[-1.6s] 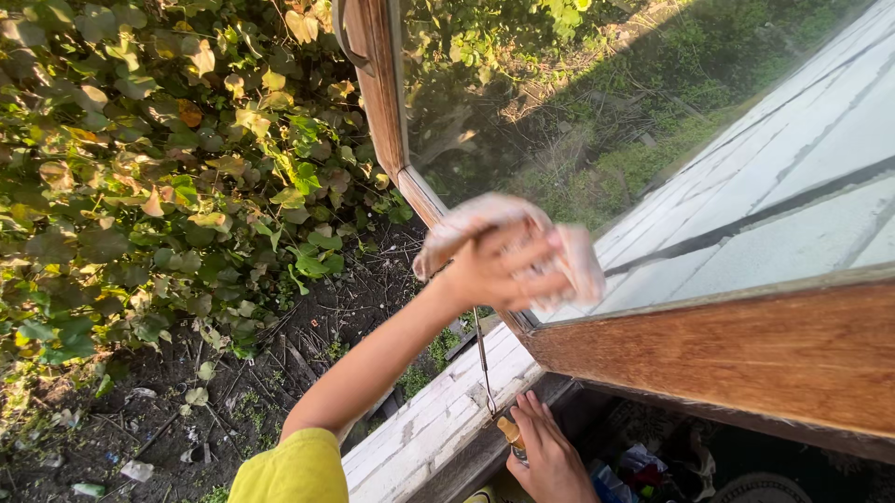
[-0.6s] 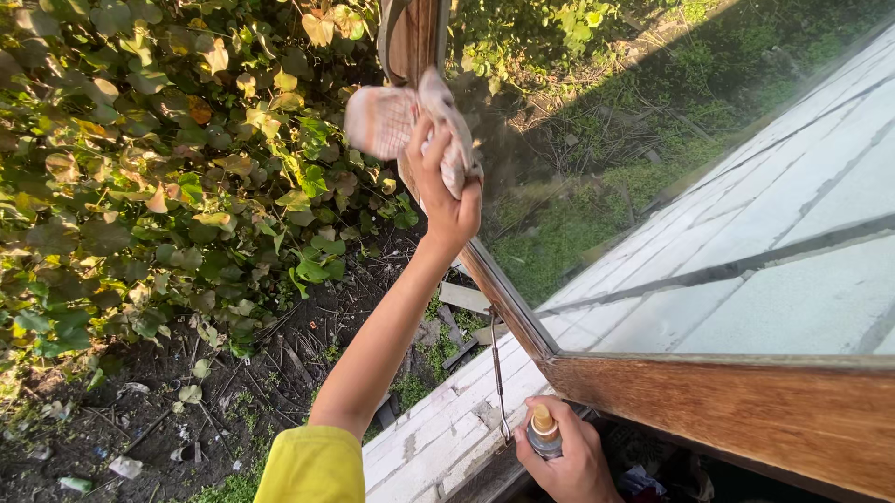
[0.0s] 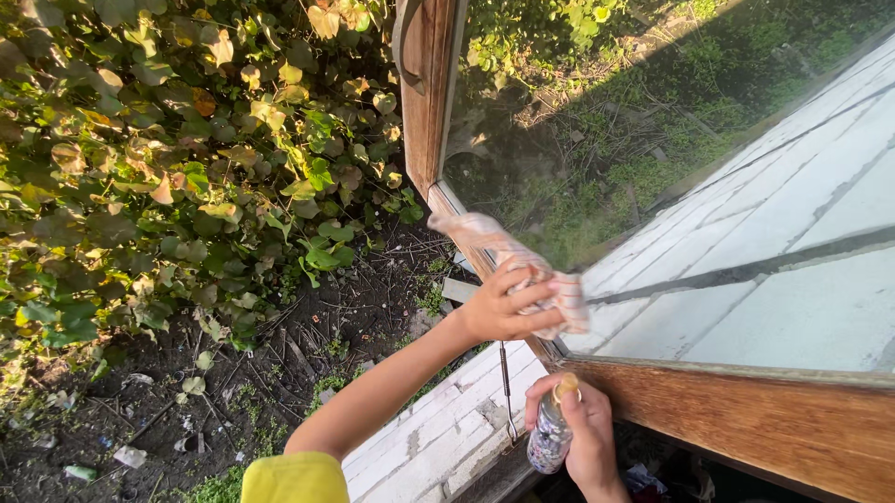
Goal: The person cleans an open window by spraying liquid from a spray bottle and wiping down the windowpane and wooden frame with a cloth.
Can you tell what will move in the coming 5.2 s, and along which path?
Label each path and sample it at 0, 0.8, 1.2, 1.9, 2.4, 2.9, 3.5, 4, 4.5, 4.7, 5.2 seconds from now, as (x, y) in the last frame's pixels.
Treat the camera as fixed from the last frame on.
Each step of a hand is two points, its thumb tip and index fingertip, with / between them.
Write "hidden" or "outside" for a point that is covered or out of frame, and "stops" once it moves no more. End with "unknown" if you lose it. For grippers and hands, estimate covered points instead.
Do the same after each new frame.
pink and white checked cloth: (524, 272) (437, 321) (495, 435) outside outside outside outside (417, 339) (373, 279) (380, 268) (443, 208)
floral spray bottle with gold nozzle: (552, 429) (546, 456) (598, 472) outside outside outside outside (640, 472) (657, 396) (637, 416) (578, 435)
left hand: (556, 317)/(566, 314) (434, 304)/(438, 309) (531, 468)/(528, 424) outside outside outside outside (387, 322)/(419, 297) (327, 280)/(359, 257) (354, 288)/(365, 245) (457, 231)/(434, 197)
right hand: (568, 391)/(531, 394) (548, 485)/(538, 456) (703, 475)/(616, 459) outside outside outside outside/(754, 492) (597, 443)/(670, 443) (607, 356)/(699, 362) (594, 377)/(690, 399) (557, 424)/(622, 410)

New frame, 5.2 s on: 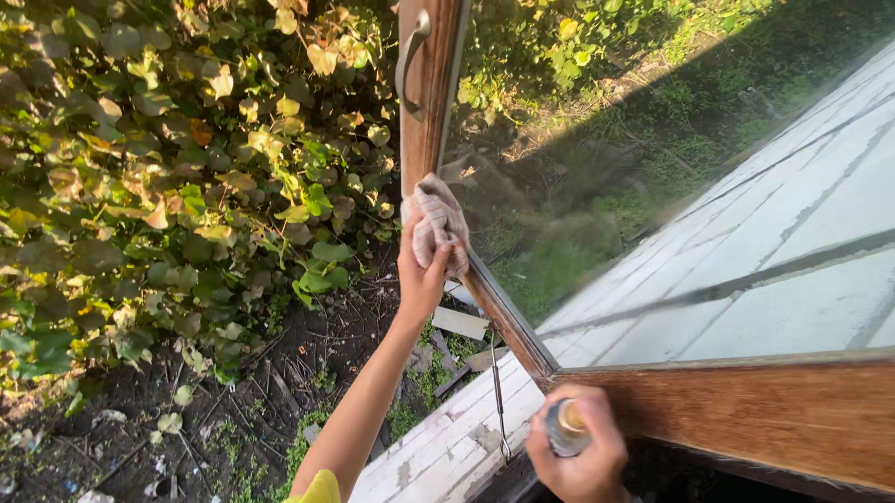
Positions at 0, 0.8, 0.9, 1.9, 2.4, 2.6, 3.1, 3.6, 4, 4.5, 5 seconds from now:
pink and white checked cloth: (438, 224) (584, 323) (593, 220) (482, 209) (517, 288) (452, 157) (499, 268) (546, 317) (439, 198) (403, 239) (441, 122)
floral spray bottle with gold nozzle: (566, 426) (506, 426) (508, 412) (496, 410) (497, 414) (501, 413) (509, 419) (503, 423) (570, 365) (676, 399) (520, 421)
left hand: (451, 245)/(429, 214) (608, 336)/(648, 348) (606, 269)/(630, 238) (511, 230)/(507, 190) (542, 304)/(555, 297) (489, 207)/(473, 162) (510, 279)/(512, 245) (554, 347)/(579, 356) (447, 236)/(434, 196) (415, 255)/(396, 229) (472, 156)/(446, 109)
right hand: (547, 419)/(605, 399) (484, 432)/(497, 394) (483, 420)/(497, 380) (473, 422)/(483, 376) (474, 423)/(487, 381) (479, 422)/(493, 378) (486, 427)/(501, 385) (479, 429)/(495, 387) (544, 351)/(590, 328) (646, 366)/(758, 360) (498, 422)/(521, 381)

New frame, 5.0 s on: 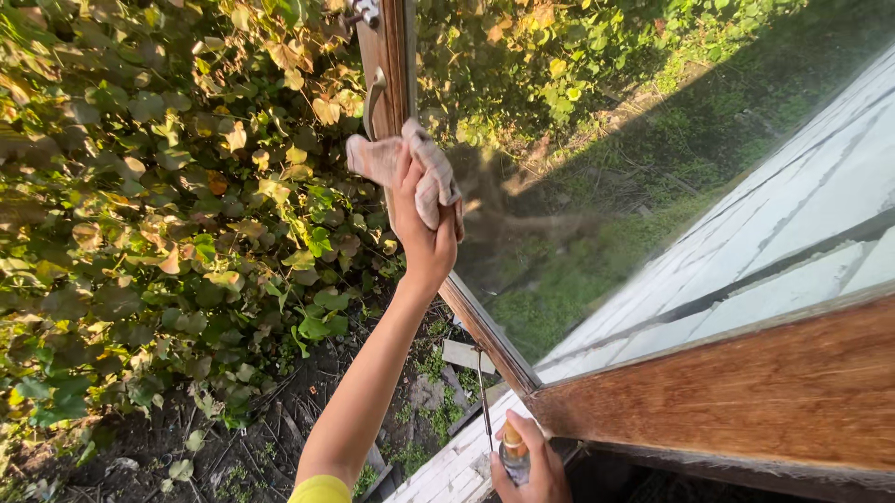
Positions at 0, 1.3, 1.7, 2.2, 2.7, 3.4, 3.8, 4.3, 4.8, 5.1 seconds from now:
pink and white checked cloth: (417, 168) (447, 165) (485, 296) (540, 304) (610, 313) (525, 146) (537, 327) (430, 236) (540, 330) (478, 266)
floral spray bottle with gold nozzle: (515, 453) (513, 452) (504, 457) (493, 455) (492, 449) (495, 445) (497, 453) (500, 446) stops
left hand: (448, 195)/(419, 156) (471, 209)/(456, 161) (512, 324)/(512, 302) (560, 342)/(578, 341) (619, 305)/(666, 307) (564, 224)/(564, 177) (571, 340)/(580, 324) (452, 261)/(439, 221) (560, 356)/(584, 367) (502, 290)/(503, 259)
right hand: (494, 454)/(513, 411) (491, 458)/(506, 414) (482, 466)/(492, 423) (473, 463)/(483, 419) (472, 456)/(485, 413) (474, 454)/(484, 408) (477, 463)/(490, 419) (477, 452)/(491, 406) stops

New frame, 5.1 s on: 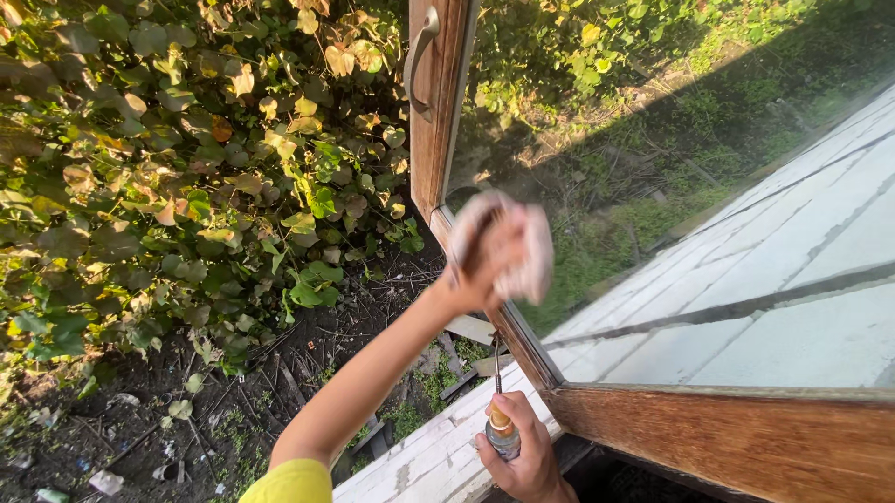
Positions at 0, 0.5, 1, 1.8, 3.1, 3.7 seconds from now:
pink and white checked cloth: (506, 246) (460, 176) (478, 278) (453, 166) (460, 151) (535, 365)
floral spray bottle with gold nozzle: (502, 432) (511, 436) (517, 434) (520, 431) (562, 481) outside
left hand: (528, 273)/(536, 242) (478, 225)/(469, 175) (503, 301)/(518, 278) (489, 205)/(477, 154) (490, 198)/(471, 145) (550, 391)/(543, 354)
right hand: (480, 435)/(498, 395) (486, 436)/(506, 395) (496, 426)/(528, 406) (496, 425)/(525, 404) (537, 471)/(582, 461) outside

